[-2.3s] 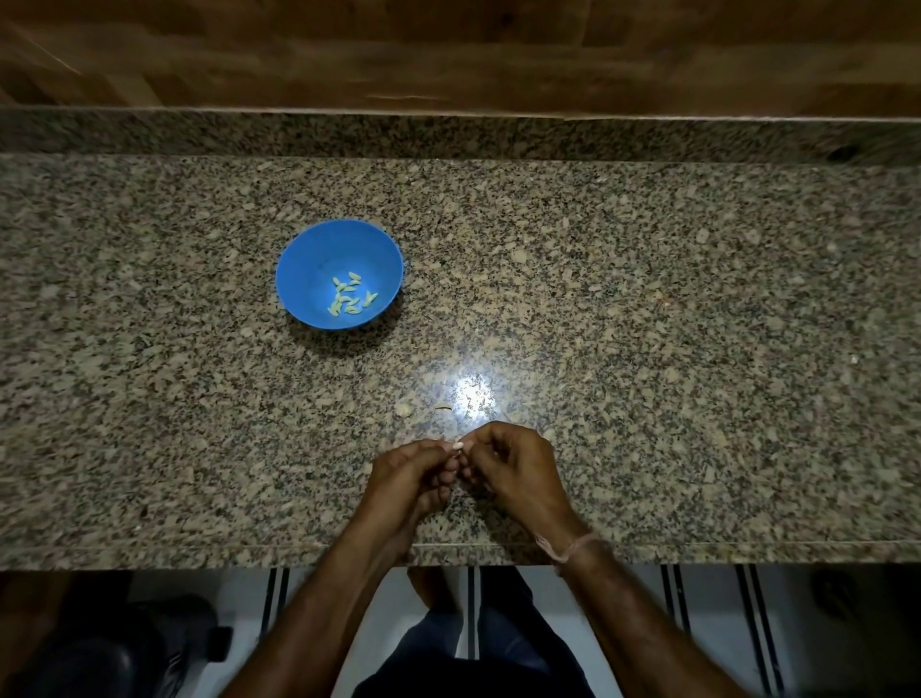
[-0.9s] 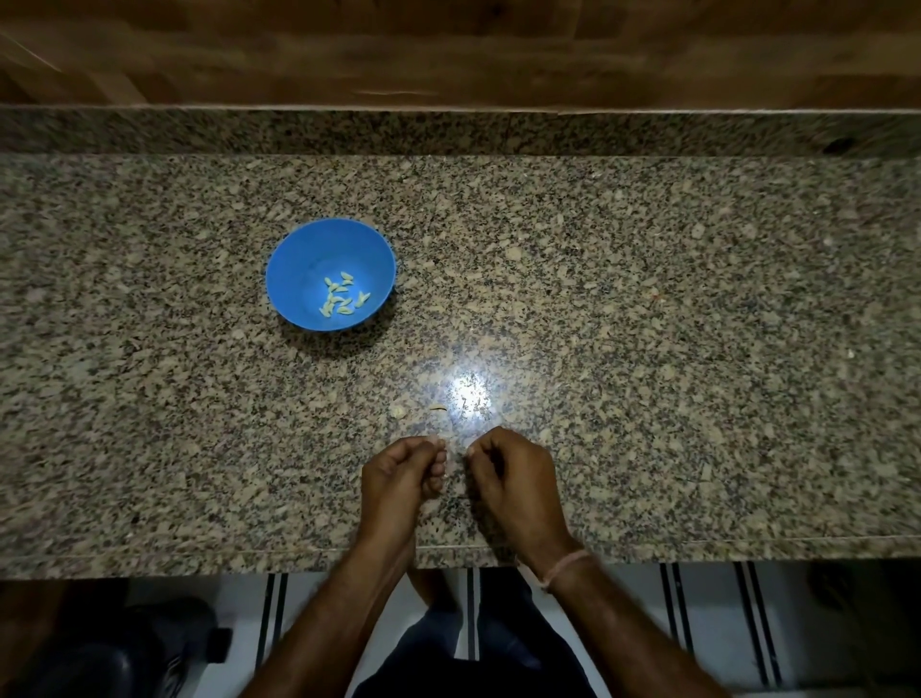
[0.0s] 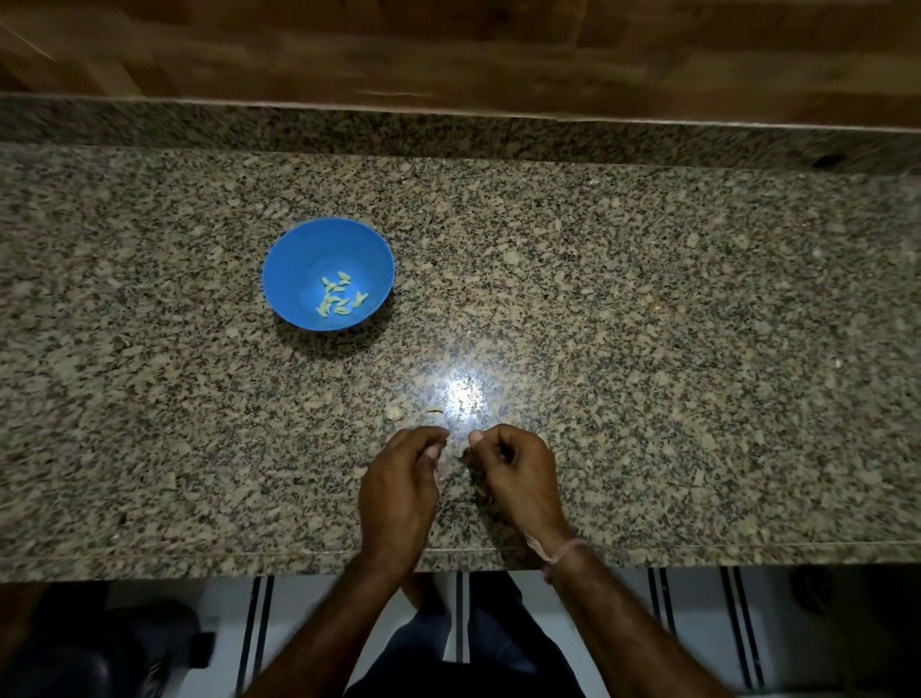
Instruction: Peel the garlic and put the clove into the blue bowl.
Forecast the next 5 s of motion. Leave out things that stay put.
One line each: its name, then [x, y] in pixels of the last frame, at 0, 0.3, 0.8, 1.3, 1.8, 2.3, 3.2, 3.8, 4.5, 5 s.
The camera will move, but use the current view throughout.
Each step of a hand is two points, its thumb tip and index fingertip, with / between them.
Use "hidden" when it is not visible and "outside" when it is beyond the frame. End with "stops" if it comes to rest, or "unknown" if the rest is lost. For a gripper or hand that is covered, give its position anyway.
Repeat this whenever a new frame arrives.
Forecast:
small garlic clove: [440, 445] [456, 451] [370, 436] [358, 448] stops
papery garlic skin pieces: hidden hidden hidden [388, 489] [412, 473] [393, 490] [376, 546] [391, 545] [400, 544] [415, 540]
left hand: [433, 445]/[449, 434] [451, 445]/[452, 455] [355, 439]/[362, 438] [388, 490]/[392, 477] [398, 466]/[417, 466] [374, 475]/[390, 474] [356, 525]/[371, 522] [371, 518]/[389, 522] [380, 511]/[403, 515] [399, 507]/[415, 511]
right hand: [472, 431]/[472, 459] [463, 433]/[460, 460] [485, 497]/[482, 455] [452, 488]/[444, 447] [448, 479]/[429, 474] [404, 428]/[385, 414] [449, 513]/[438, 446] [444, 501]/[436, 500] [461, 512]/[439, 490] [463, 520]/[447, 455]

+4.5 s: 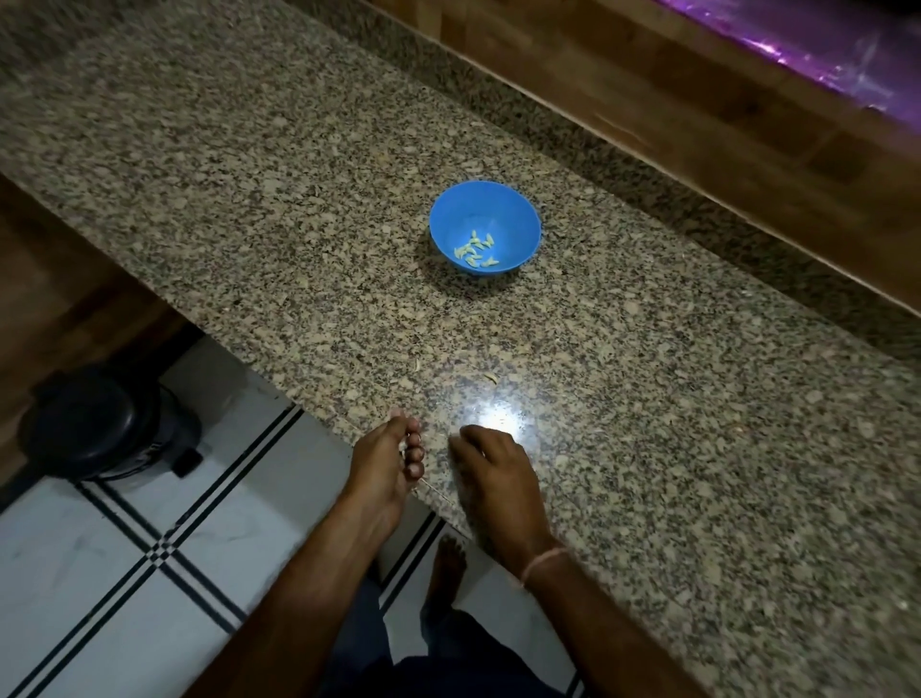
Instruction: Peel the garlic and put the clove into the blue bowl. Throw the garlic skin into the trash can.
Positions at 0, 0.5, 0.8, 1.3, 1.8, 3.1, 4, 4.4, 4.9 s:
papery garlic skin pieces: [403, 449] [415, 455] [408, 454] [365, 446] [19, 485] hidden hidden hidden hidden
left hand: [405, 416]/[420, 428] [419, 424]/[431, 433] [412, 427]/[424, 432] [362, 416]/[375, 428] [12, 458]/[15, 461] [13, 403]/[43, 406] [94, 350]/[104, 327] [391, 363]/[394, 337] [402, 357]/[418, 360]
right hand: [460, 467]/[455, 438] [460, 469]/[480, 414] [456, 455]/[454, 440] [407, 422]/[396, 429] [56, 430]/[30, 433] [46, 399]/[63, 411] [122, 344]/[131, 339] [408, 376]/[416, 366] [470, 391]/[498, 357]

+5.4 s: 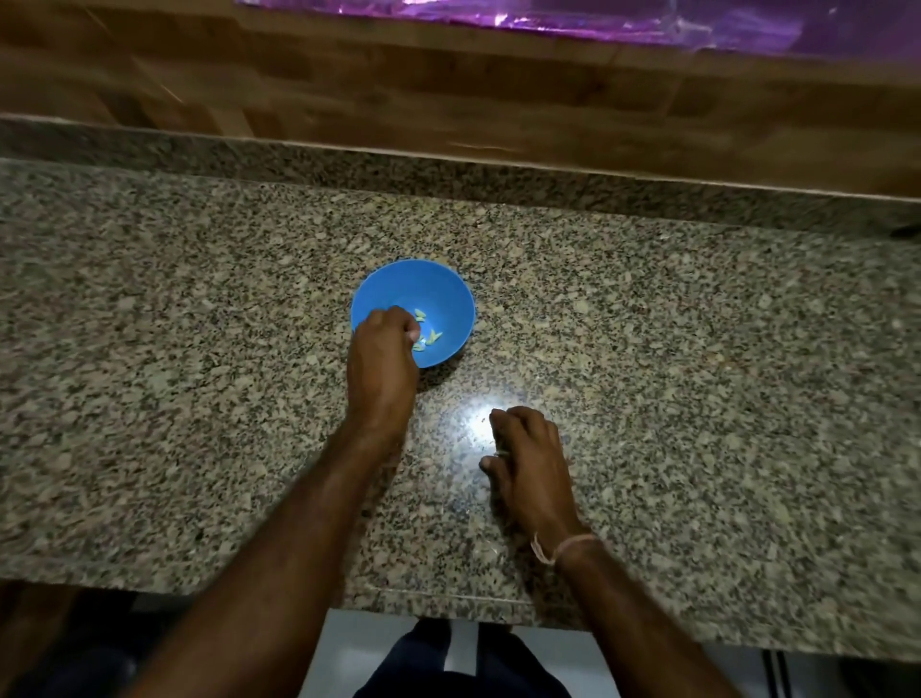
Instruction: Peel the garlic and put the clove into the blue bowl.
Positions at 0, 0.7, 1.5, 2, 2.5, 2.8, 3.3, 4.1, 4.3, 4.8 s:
slender garlic clove: [497, 449] [513, 476] [524, 495] [509, 504] [514, 504] [514, 498] [512, 495] [505, 488] stops
left hand: [398, 340]/[409, 334] [493, 475]/[495, 470] [486, 507]/[488, 498] [505, 497]/[509, 501] [503, 498]/[504, 514] [503, 495]/[508, 515] [498, 493]/[500, 519] [495, 483]/[502, 492] [498, 488]/[504, 496] [491, 492]/[499, 494]
right hand: [490, 462]/[494, 418] [519, 471]/[520, 478] [530, 500]/[528, 508] [512, 502]/[513, 509] [515, 493]/[522, 520] [522, 488]/[530, 513] [521, 483]/[535, 516] [513, 484]/[510, 501] stops

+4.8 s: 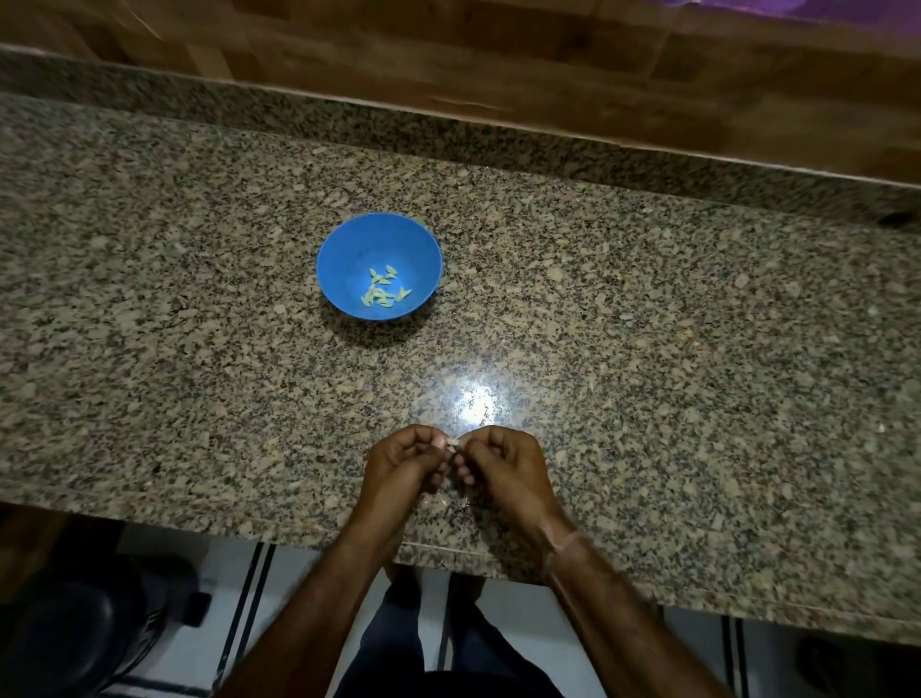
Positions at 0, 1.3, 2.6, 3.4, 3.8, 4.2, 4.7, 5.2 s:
slender garlic clove: [452, 443] [442, 440] [448, 434] [394, 414] [389, 412] [384, 410] stops
thin garlic skin scraps: hidden hidden [439, 499] [439, 499] [448, 482] [457, 464] [469, 443] [428, 473]
left hand: [442, 444]/[449, 446] [427, 420]/[438, 451] [440, 430]/[447, 448] [387, 417]/[392, 415] [383, 455]/[375, 435] [413, 452]/[405, 435] [414, 450]/[420, 444] [397, 453]/[412, 461]
right hand: [469, 442]/[461, 454] [460, 436]/[450, 442] [461, 428]/[453, 432] [461, 419]/[454, 409] [412, 463]/[452, 392] [440, 363]/[452, 317] [480, 452]/[472, 448] [474, 478]/[438, 458]

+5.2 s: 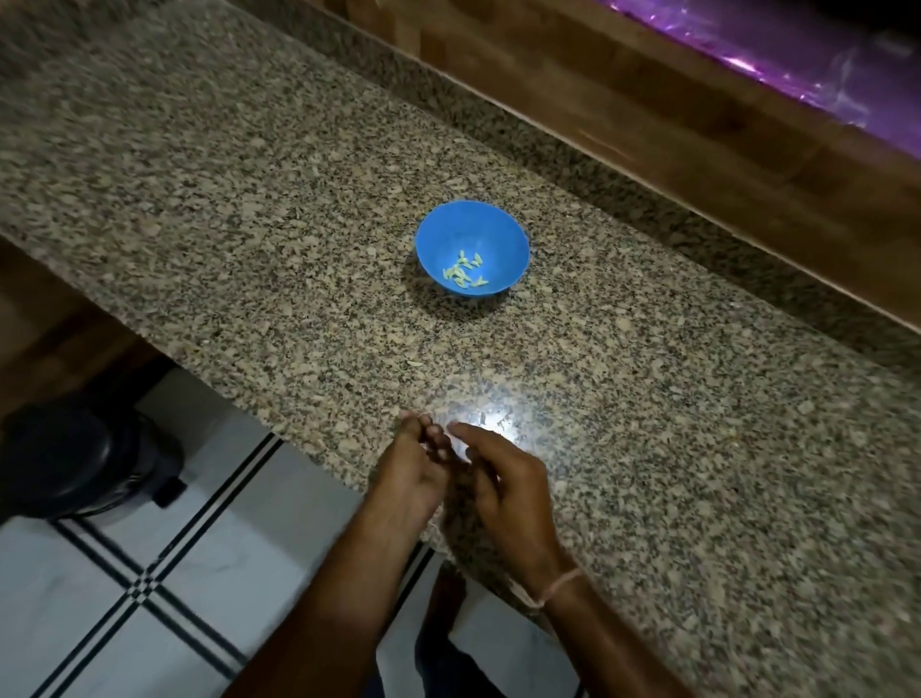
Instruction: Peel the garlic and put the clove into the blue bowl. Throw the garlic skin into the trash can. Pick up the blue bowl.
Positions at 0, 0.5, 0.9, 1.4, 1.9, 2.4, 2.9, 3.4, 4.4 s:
thin garlic skin scraps: [436, 440] [355, 447] [345, 453] [99, 474] outside outside hidden hidden hidden
left hand: [416, 412]/[427, 422] [347, 415]/[357, 434] [343, 428]/[351, 446] [99, 445]/[90, 465] outside outside unknown
right hand: [478, 457]/[455, 423] [407, 454]/[406, 404] [424, 453]/[413, 447] [162, 437]/[142, 449] outside outside unknown

